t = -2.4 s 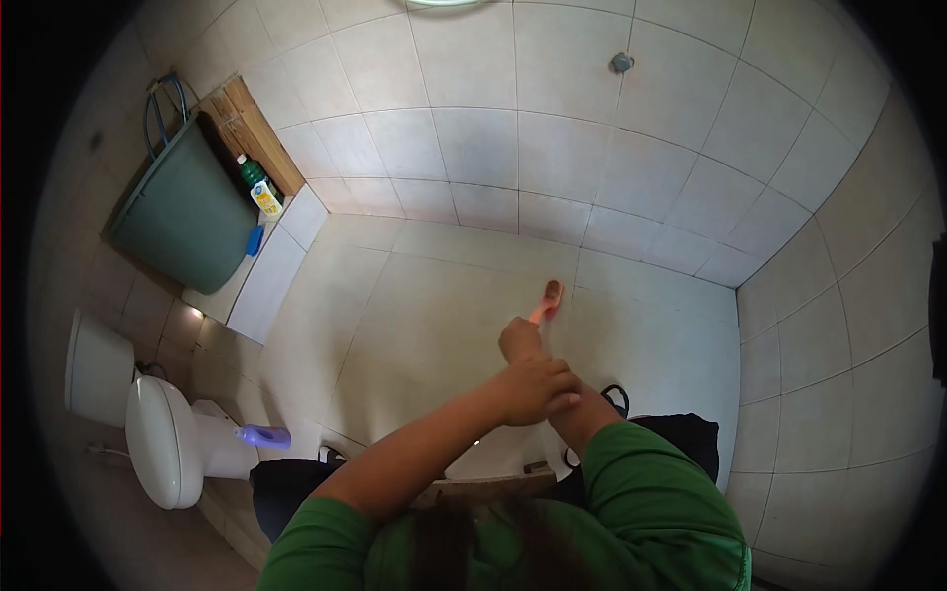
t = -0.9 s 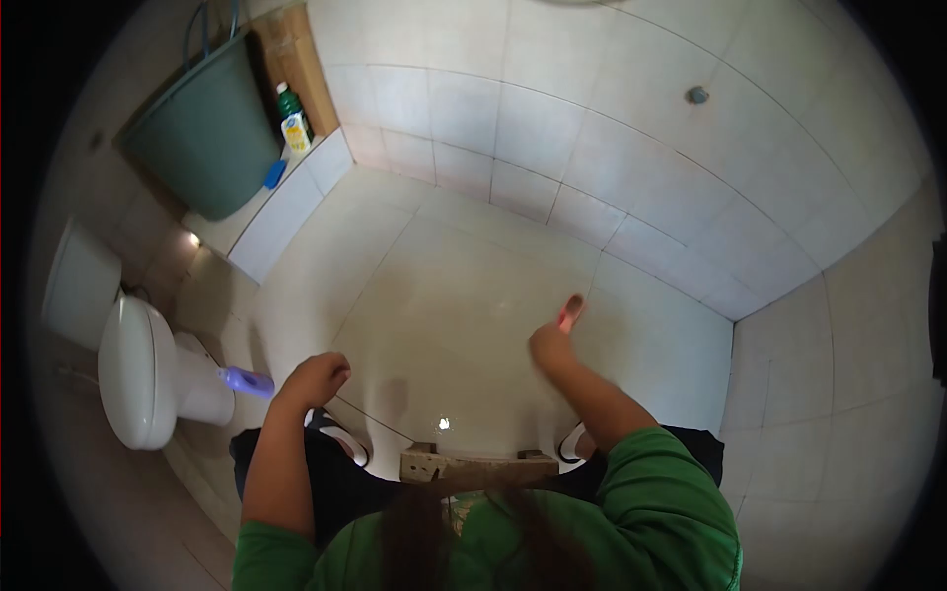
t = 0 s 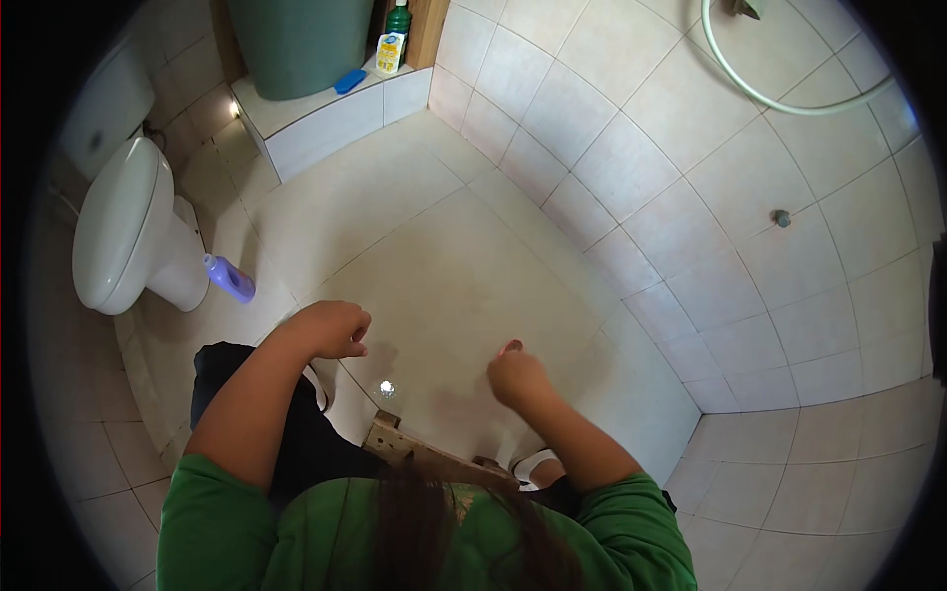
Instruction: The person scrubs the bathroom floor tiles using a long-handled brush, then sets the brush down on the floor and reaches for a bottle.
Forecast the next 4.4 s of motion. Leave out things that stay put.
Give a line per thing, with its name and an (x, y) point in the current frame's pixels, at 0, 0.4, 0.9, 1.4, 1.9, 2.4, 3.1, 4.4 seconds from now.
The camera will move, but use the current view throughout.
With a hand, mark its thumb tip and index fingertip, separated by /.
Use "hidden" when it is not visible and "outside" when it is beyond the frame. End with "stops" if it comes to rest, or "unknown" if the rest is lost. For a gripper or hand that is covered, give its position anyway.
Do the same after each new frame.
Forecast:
orange long-handled scrub brush: (512, 349) (551, 307) (531, 277) (515, 269) (546, 284) (553, 302) (521, 289) (446, 242)
left hand: (363, 352)/(351, 340) (364, 348)/(356, 340) (379, 348)/(378, 336) (380, 343)/(379, 331) (380, 343)/(378, 332) (383, 339)/(381, 329) (381, 331)/(380, 321) (322, 253)/(332, 234)
right hand: (508, 367)/(515, 351) (536, 340)/(542, 343) (530, 313)/(532, 316) (511, 310)/(513, 309) (533, 320)/(534, 323) (528, 326)/(535, 331) (505, 326)/(506, 329) (439, 273)/(445, 276)

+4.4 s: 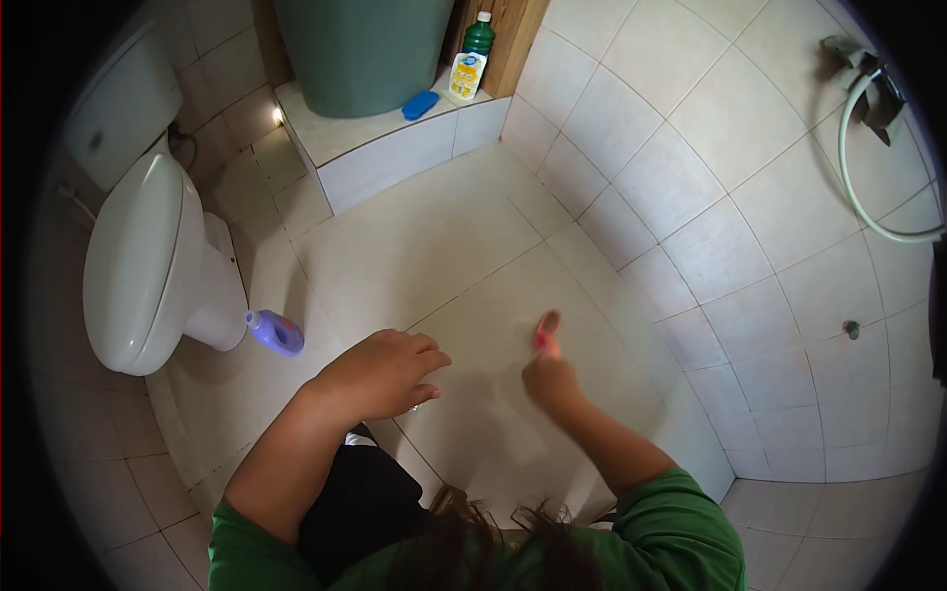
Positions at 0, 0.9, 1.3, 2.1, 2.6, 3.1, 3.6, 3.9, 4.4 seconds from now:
orange long-handled scrub brush: (547, 340) (518, 311) (501, 294) (480, 370) (421, 400) (392, 418) (442, 438) (500, 449) (524, 453)
left hand: (432, 391)/(441, 362) (405, 376)/(415, 374) (367, 374)/(375, 369) (246, 499)/(282, 470) (239, 544)/(269, 507) (338, 499)/(349, 477) (326, 453)/(333, 432) (341, 472)/(347, 448) (420, 473)/(425, 450)
right hand: (537, 375)/(543, 377) (521, 359)/(524, 357) (497, 341)/(499, 340) (523, 399)/(522, 380) (452, 431)/(451, 416) (419, 447)/(413, 426) (473, 459)/(470, 443) (557, 455)/(554, 445) (580, 455)/(581, 449)

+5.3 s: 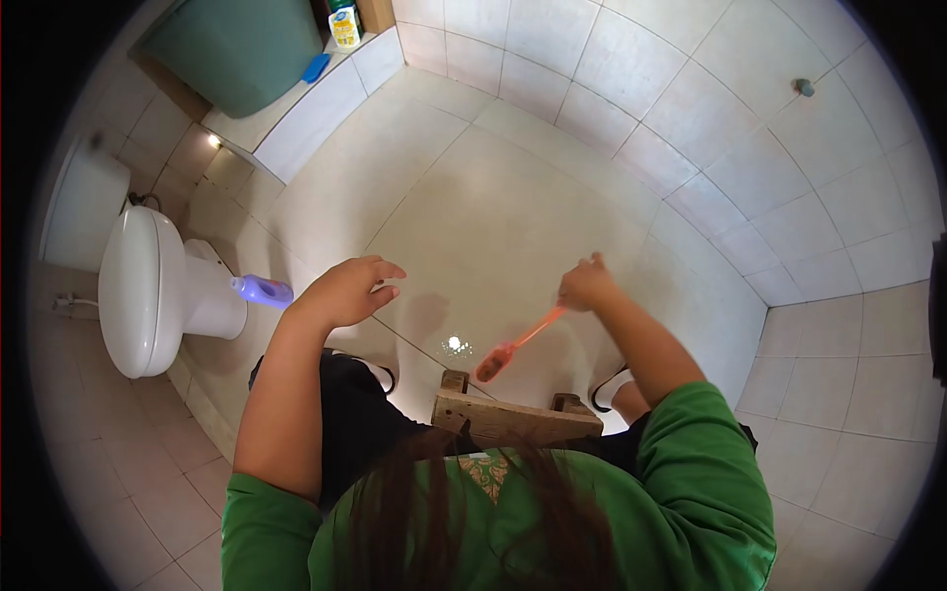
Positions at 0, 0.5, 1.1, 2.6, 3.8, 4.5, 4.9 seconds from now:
orange long-handled scrub brush: (527, 337) (558, 358) (581, 330) (483, 243) (564, 225) (579, 314) (582, 292)
left hand: (392, 290)/(398, 277) (402, 280)/(407, 266) (389, 268)/(393, 259) (401, 253)/(403, 245) (412, 262)/(415, 250) stops
right hand: (568, 302)/(578, 290) (588, 328)/(596, 315) (620, 296)/(625, 291) (540, 252)/(550, 254) (555, 250)/(558, 248) (548, 337)/(576, 315) (536, 364)/(572, 323)

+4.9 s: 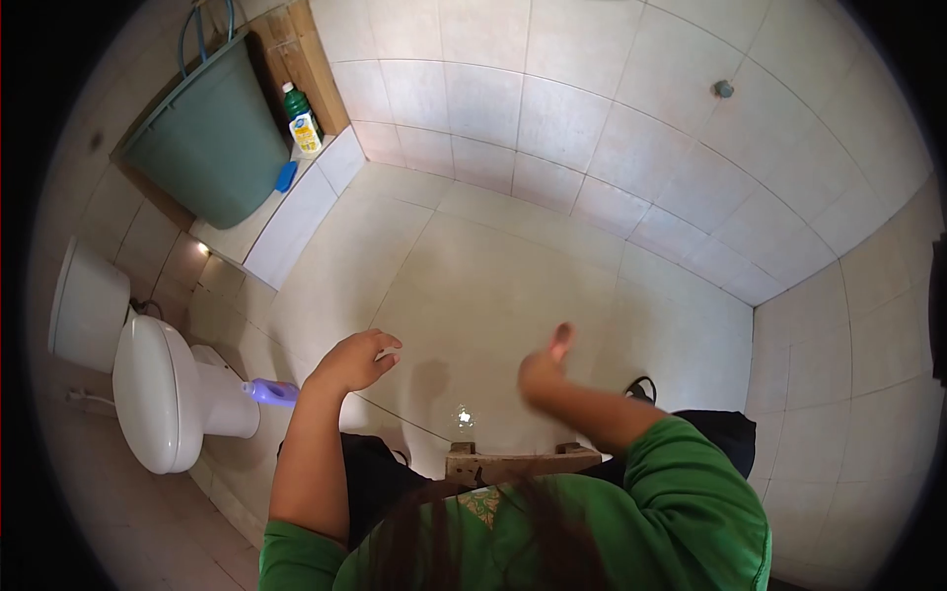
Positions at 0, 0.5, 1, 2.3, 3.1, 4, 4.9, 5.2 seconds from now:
orange long-handled scrub brush: (558, 352) (494, 356) (454, 343) (398, 268) (455, 264) (538, 200) (563, 161) (561, 162)
left hand: (395, 359)/(395, 348) (383, 355)/(384, 342) (353, 337)/(356, 326) unknown
right hand: (529, 424)/(555, 381) (505, 408)/(509, 389) (469, 361)/(466, 329) (417, 318)/(413, 315) (496, 320)/(492, 316) (558, 178)/(561, 181) (597, 149)/(597, 131) (582, 152)/(584, 143)

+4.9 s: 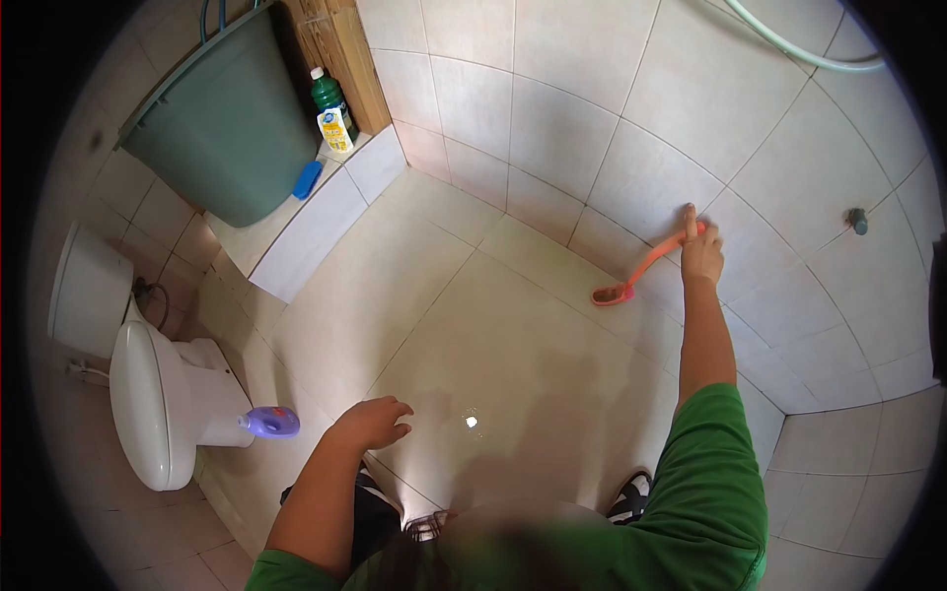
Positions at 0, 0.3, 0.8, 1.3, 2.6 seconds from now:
orange long-handled scrub brush: (648, 260) (644, 255) (554, 238) (569, 222) (524, 254)
left hand: (408, 429)/(408, 414) (407, 431)/(407, 415) (406, 434)/(407, 417) (401, 437)/(402, 420) (270, 439)/(250, 439)
right hand: (688, 238)/(693, 214) (668, 234)/(673, 223) (586, 204)/(584, 195) (605, 191)/(602, 183) (483, 388)/(478, 382)

